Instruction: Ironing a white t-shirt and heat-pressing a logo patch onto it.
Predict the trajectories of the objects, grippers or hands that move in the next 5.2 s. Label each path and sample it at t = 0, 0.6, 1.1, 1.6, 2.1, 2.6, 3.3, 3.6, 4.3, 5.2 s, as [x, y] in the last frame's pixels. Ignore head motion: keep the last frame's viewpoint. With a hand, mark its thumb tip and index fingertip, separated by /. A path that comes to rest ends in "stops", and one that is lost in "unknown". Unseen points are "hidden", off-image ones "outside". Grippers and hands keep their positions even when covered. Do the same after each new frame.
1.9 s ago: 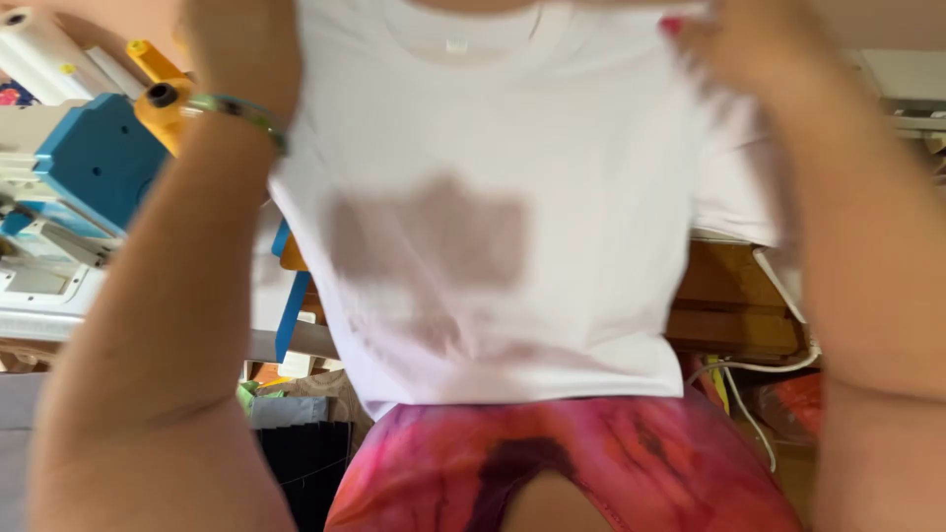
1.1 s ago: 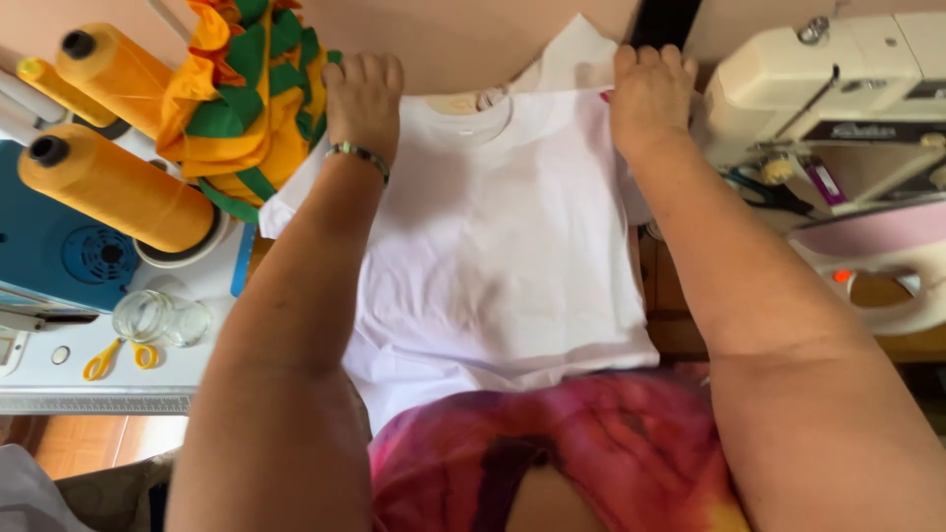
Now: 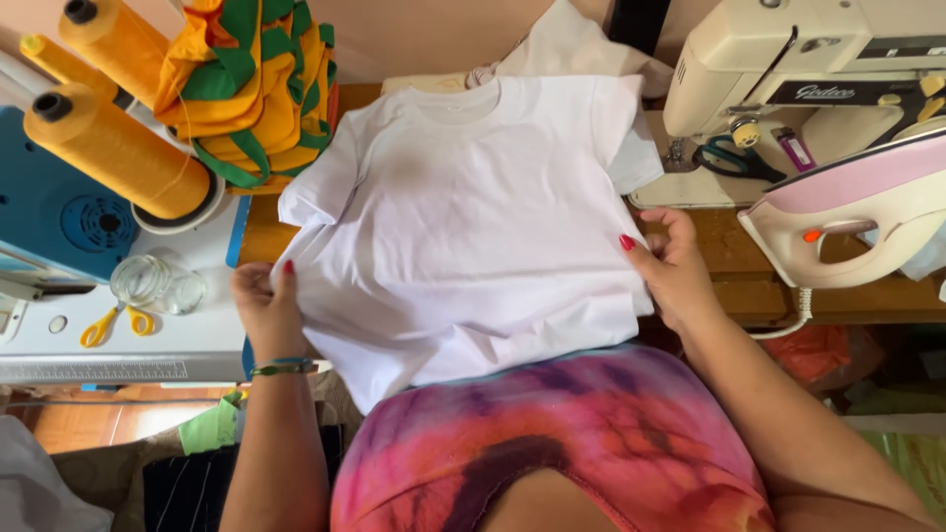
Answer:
white t-shirt: [473, 229] [467, 246] [490, 241] [486, 220] [483, 231] [483, 231] [471, 228] [467, 222] [480, 210] [440, 215]
left hand: [287, 266]/[266, 269] [299, 307]/[282, 282] [396, 142]/[398, 123] [372, 106]/[368, 96] [459, 169]/[449, 134] [464, 171]/[449, 140] [371, 120]/[374, 110] [366, 109]/[368, 104] [483, 135]/[498, 117] [598, 297]/[617, 267]
right hand: [627, 240]/[648, 221] [618, 310]/[615, 294] [585, 128]/[594, 123] [574, 95]/[601, 90] [519, 171]/[527, 133] [509, 170]/[522, 134] [508, 113]/[517, 103] [501, 111]/[505, 100] [582, 110]/[583, 90] [883, 284]/[910, 282]

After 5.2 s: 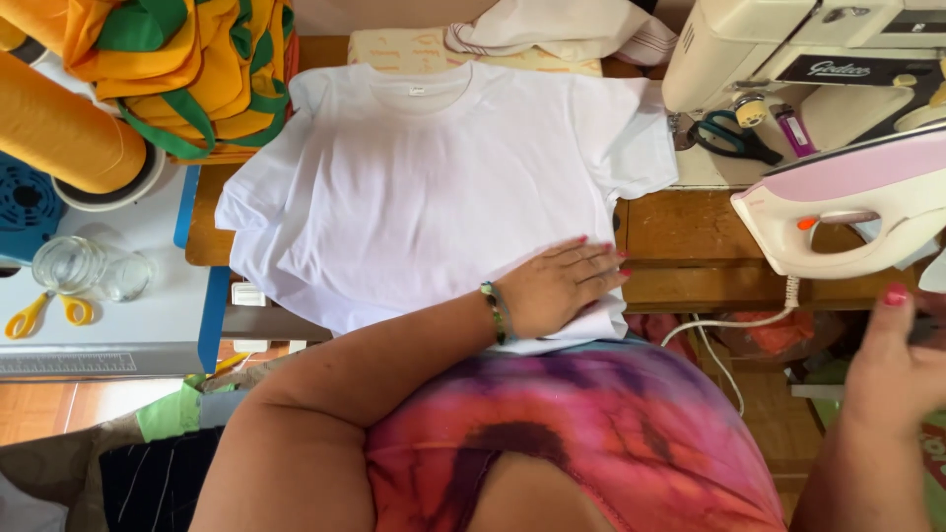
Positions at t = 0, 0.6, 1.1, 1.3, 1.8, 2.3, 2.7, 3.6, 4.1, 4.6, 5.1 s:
pink and white iron: [843, 204] [760, 168] [509, 131] [509, 115] [495, 227] [516, 70] [506, 149] [497, 233] [782, 199] [828, 203] [828, 203]
left hand: [599, 296]/[621, 264] [408, 179]/[399, 141] [375, 167]/[382, 140] [365, 164]/[374, 138] [340, 161]/[360, 136] [342, 161]/[358, 135] [339, 164]/[359, 136] [320, 138]/[333, 124] [333, 144]/[333, 126] [350, 151]/[346, 134] [355, 153]/[348, 135]
right hand: [899, 293]/[926, 291] [772, 219]/[803, 205] [484, 137]/[527, 101] [483, 113]/[524, 80] [478, 237]/[520, 192] [484, 48]/[533, 27] [473, 148]/[514, 120] [471, 232]/[505, 200] [796, 244]/[809, 243] [880, 268]/[875, 251] [872, 246]/[884, 215]

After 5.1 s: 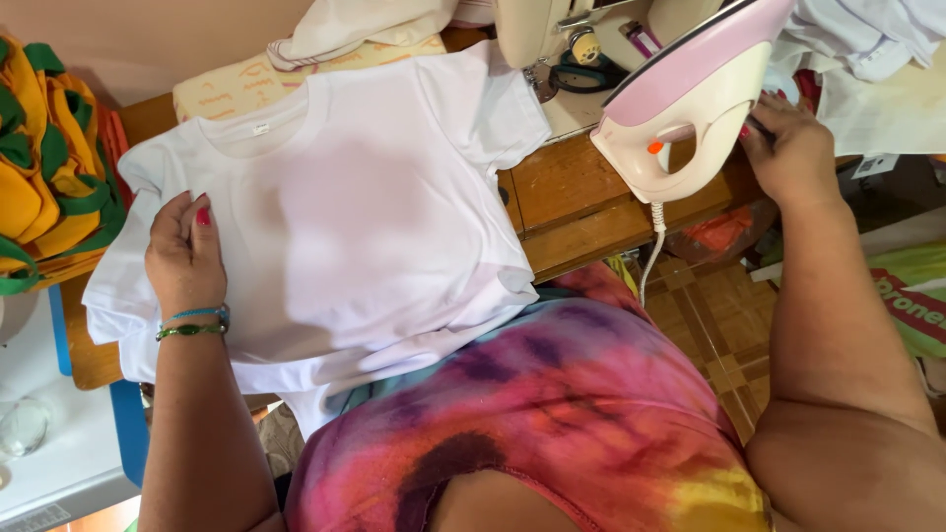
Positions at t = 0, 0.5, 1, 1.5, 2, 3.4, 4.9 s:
blue logo patch: hidden [785, 82] [559, 255] [370, 189] [378, 177] stops
left hand: [200, 214]/[189, 196] [201, 217]/[187, 196] [331, 230]/[314, 200] [374, 273]/[378, 256] [360, 207]/[338, 167] stops
right hand: [743, 131]/[744, 97] [815, 72]/[814, 59] [598, 204]/[600, 197] [391, 170]/[390, 160] [395, 159]/[395, 151] [484, 156]/[476, 142] [394, 189]/[371, 169]

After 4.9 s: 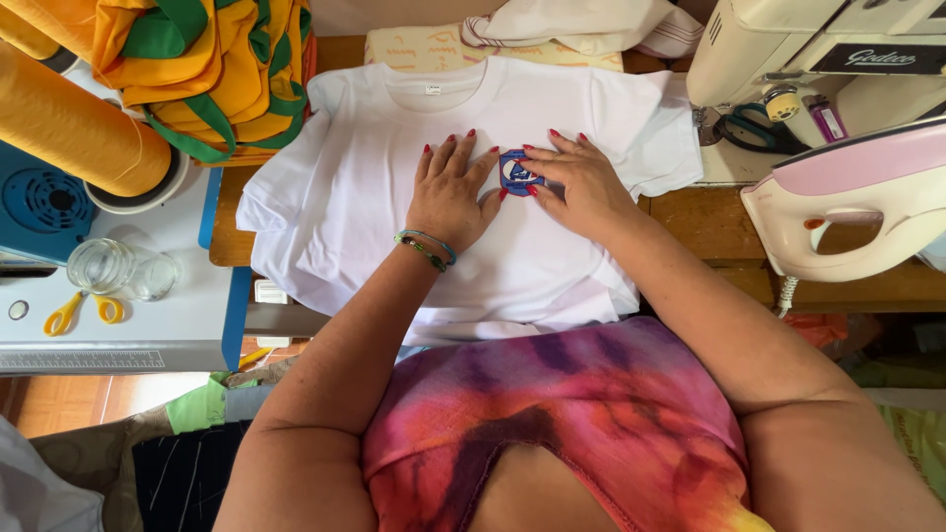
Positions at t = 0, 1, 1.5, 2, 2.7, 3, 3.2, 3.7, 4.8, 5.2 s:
white cloth with red striped border: [579, 25] [579, 25] [573, 3] [558, 2] [507, 143] [458, 53] outside [455, 82] [449, 130] [448, 132]
left hand: [496, 192]/[496, 151] [502, 196]/[490, 148] [505, 195]/[489, 149] [518, 182]/[506, 123] outside/[391, 6] outside outside [335, 153]/[359, 160] [531, 154]/[538, 141] [529, 141]/[533, 142]
right hand: [533, 188]/[519, 164] [626, 232]/[619, 217] [610, 54]/[617, 40] outside [703, 63]/outside outside outside [601, 165]/[588, 152] [883, 303]/[867, 320] [889, 296]/[873, 315]

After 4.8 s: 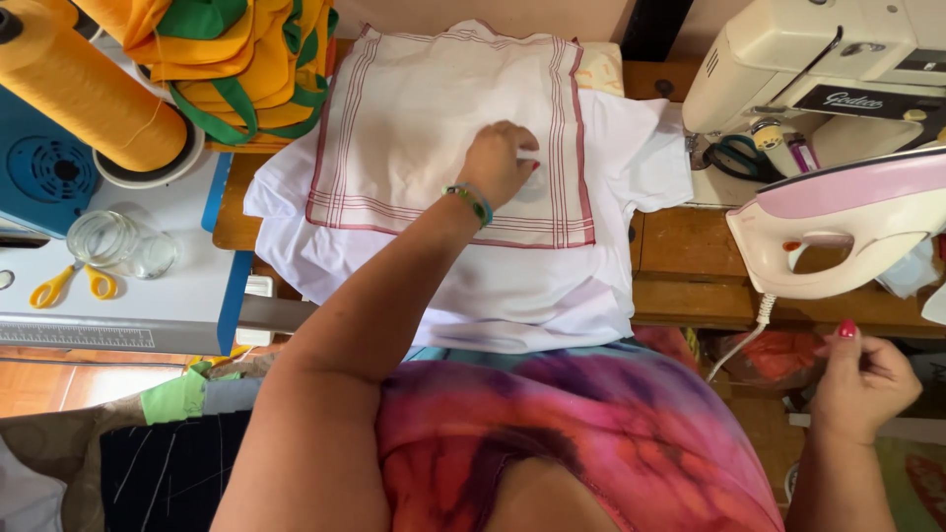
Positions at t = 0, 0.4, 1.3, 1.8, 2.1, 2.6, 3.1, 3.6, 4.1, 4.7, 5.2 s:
pink and white iron: [835, 225] [835, 225] [835, 225] [825, 226] [773, 198] [472, 159] [522, 159] [527, 178] [523, 160] [524, 188] [523, 182]
left hand: [528, 165]/[535, 153] [527, 153]/[531, 154] [409, 343]/[403, 349] [351, 387]/[361, 380] [360, 235]/[373, 227] [372, 172]/[382, 151] stops
right hand: [846, 324]/[831, 339] [851, 318]/[837, 335] [828, 275]/[865, 264] [821, 279]/[850, 259] [792, 239]/[818, 235] [463, 150]/[515, 123] [488, 153]/[532, 123] [495, 170]/[545, 143] [498, 153]/[547, 127] [503, 182]/[553, 157] [502, 176]/[550, 149]

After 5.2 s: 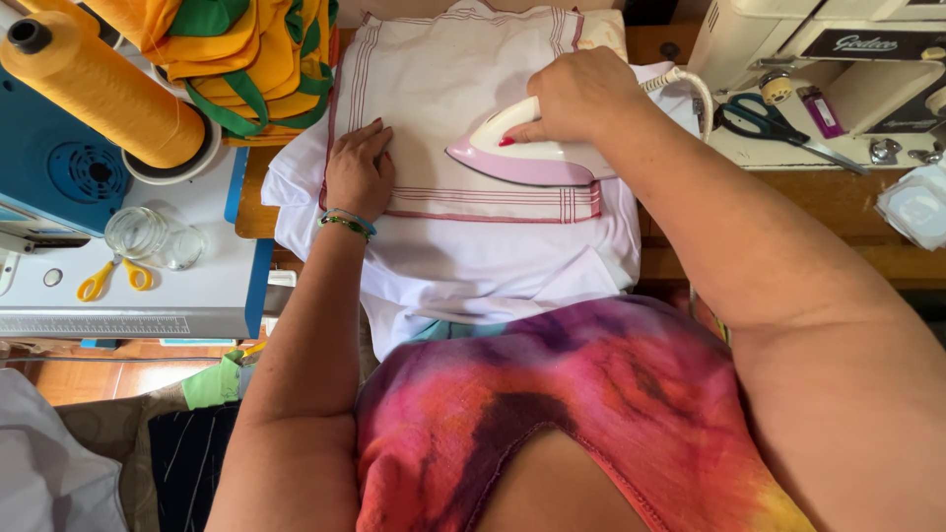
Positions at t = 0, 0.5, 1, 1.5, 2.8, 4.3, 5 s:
pink and white iron: [528, 148] [528, 139] [525, 149] [528, 143] [526, 169] [526, 165] [515, 137]
right hand: [506, 142]/[554, 112] [504, 132]/[551, 105] [502, 143]/[549, 113] [505, 135]/[551, 110] [503, 161]/[552, 137] [505, 162]/[552, 134] [493, 132]/[543, 101]

